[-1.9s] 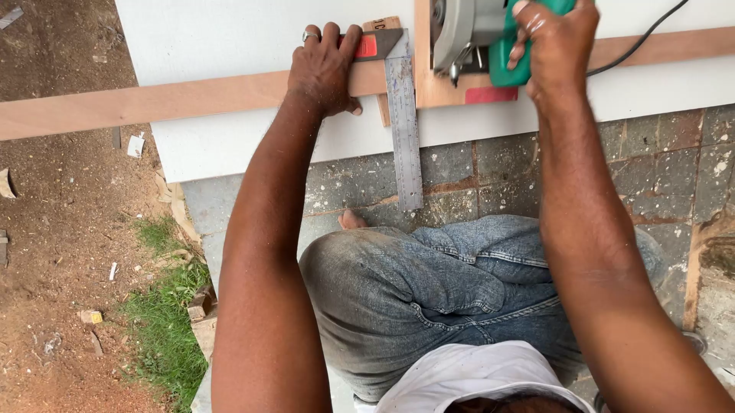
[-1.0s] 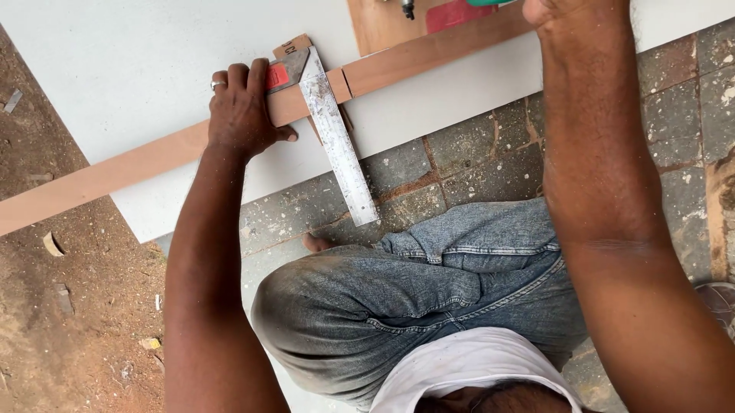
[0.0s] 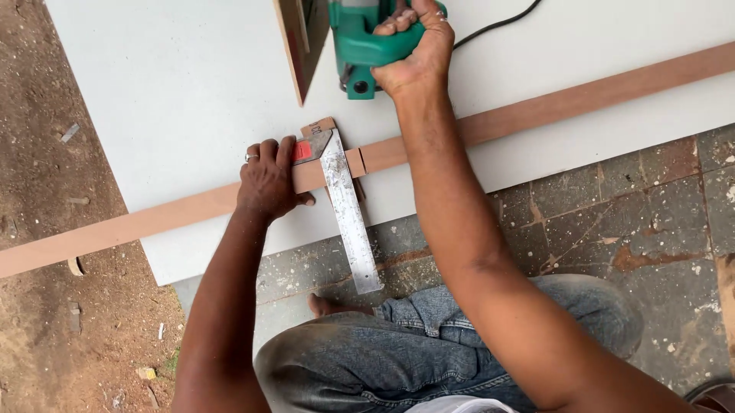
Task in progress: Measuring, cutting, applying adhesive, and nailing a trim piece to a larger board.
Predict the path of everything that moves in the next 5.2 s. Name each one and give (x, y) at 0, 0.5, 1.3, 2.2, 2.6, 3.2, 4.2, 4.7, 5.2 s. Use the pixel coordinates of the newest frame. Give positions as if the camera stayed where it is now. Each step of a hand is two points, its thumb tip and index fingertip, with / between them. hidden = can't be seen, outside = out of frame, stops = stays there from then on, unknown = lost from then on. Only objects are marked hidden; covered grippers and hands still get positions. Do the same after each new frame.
green circular saw: (358, 40) (398, 40) hidden (441, 26) stops
metal try square with red handle: (339, 178) (335, 175) (208, 96) stops
long wooden trim strip: (597, 94) (597, 94) (577, 104) (607, 107) (602, 112) (690, 160) (668, 181) (582, 249) (534, 286)
shorter wooden strip: (161, 218) (159, 209) (171, 219) (202, 190) (211, 155) (182, 274) stops
left hand: (313, 207)/(291, 138) (312, 202)/(283, 132) (293, 178)/(262, 172) (309, 112)/(282, 128) (343, 112)/(315, 101) (410, 201)/(415, 209) (417, 254)/(402, 242) (422, 348)/(411, 341) (426, 390)/(411, 367)
right hand: outside/(418, 14) (466, 14)/(439, 25) (458, 162)/(459, 111) (458, 171)/(463, 126) (462, 182)/(465, 139) (507, 214)/(518, 167) (507, 235)/(517, 187) (549, 298)/(564, 201) unknown

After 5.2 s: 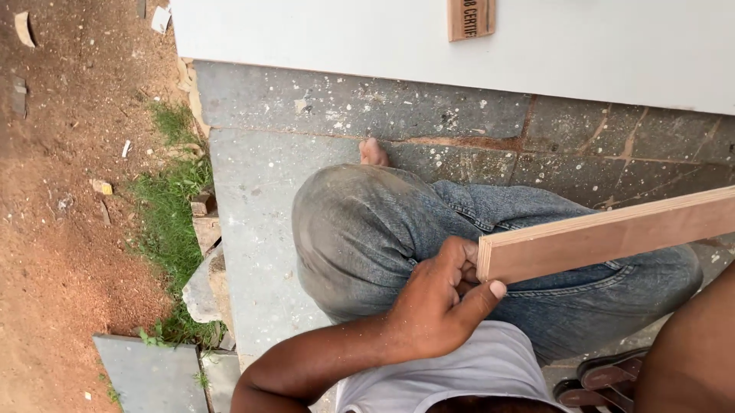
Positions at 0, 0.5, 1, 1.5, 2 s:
long wooden trim strip: (643, 227) (594, 231) (566, 149) (541, 139) (546, 103)
left hand: (498, 287)/(480, 262) (432, 307)/(416, 274) (328, 193)/(328, 170) (219, 150)/(224, 134) (189, 80)/(162, 67)

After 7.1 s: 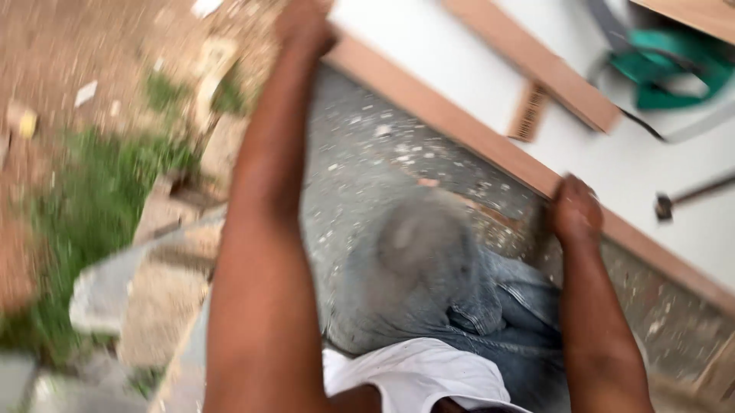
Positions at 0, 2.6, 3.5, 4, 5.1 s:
long wooden trim strip: (540, 178) (635, 258) (570, 170) (562, 158) (594, 187)
left hand: (325, 38)/(315, 28) (631, 262)/(651, 256) (565, 187)/(588, 169) (582, 165)/(568, 153) (555, 179)/(557, 150)

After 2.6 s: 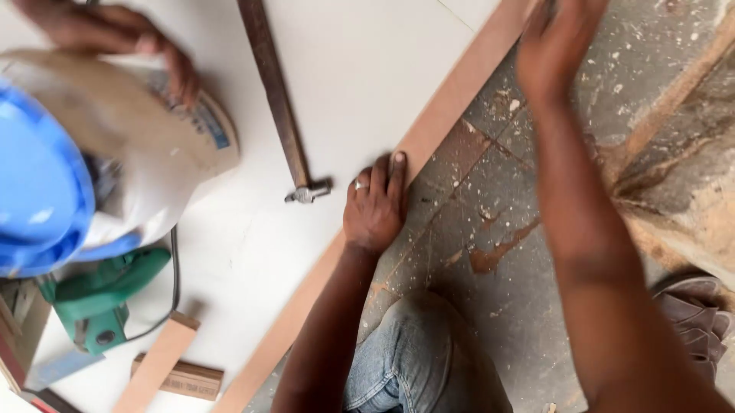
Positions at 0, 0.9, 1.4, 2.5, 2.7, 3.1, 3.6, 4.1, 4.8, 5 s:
long wooden trim strip: (396, 172) (249, 301) (238, 303) (279, 254) (300, 240) (341, 215) (291, 259) (280, 297) (267, 257) (270, 266)
left hand: (398, 189)/(395, 154) (266, 323)/(241, 305) (234, 324)/(226, 318) (265, 307)/(233, 299) (269, 311)/(239, 303) (276, 326)/(247, 319) (258, 321)/(238, 310) (301, 312)/(272, 286) outside outside

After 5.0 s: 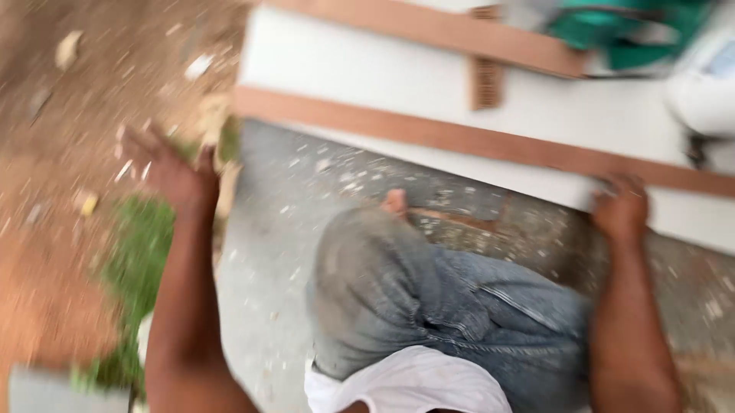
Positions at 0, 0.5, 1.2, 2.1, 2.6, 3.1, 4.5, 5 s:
small glue spreader: hidden hidden hidden hidden hidden outside (647, 188) (691, 204)
left hand: (212, 147)/(149, 123) (548, 254)/(541, 194) (504, 222)/(497, 188) (509, 222)/(500, 186) (511, 232)/(504, 193) (503, 242)/(494, 210) (509, 256)/(507, 218) (506, 241)/(500, 208)
right hand: (600, 192)/(606, 182) outside outside unknown

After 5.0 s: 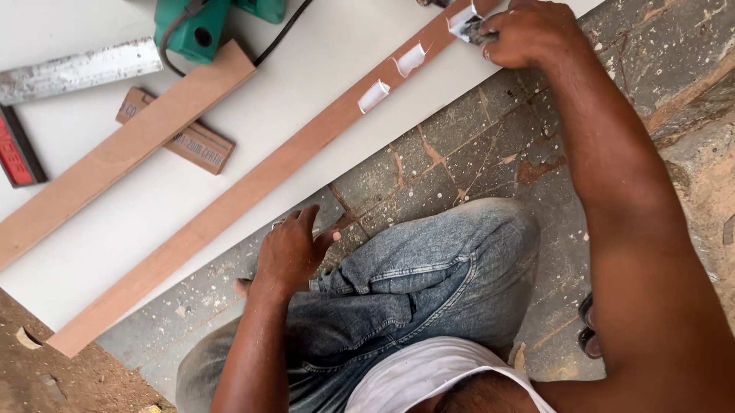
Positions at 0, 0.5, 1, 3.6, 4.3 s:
long wooden trim strip: (345, 112) (359, 104) (330, 130) (364, 109) (352, 103)
small glue spreader: (471, 28) outside outside hidden (362, 111)
left hand: (338, 234)/(316, 207) (304, 193)/(271, 159) (249, 226)/(215, 204) (242, 222)/(229, 208) (247, 203)/(226, 183)
right hand: (496, 47)/(492, 17) outside (575, 7)/outside unknown

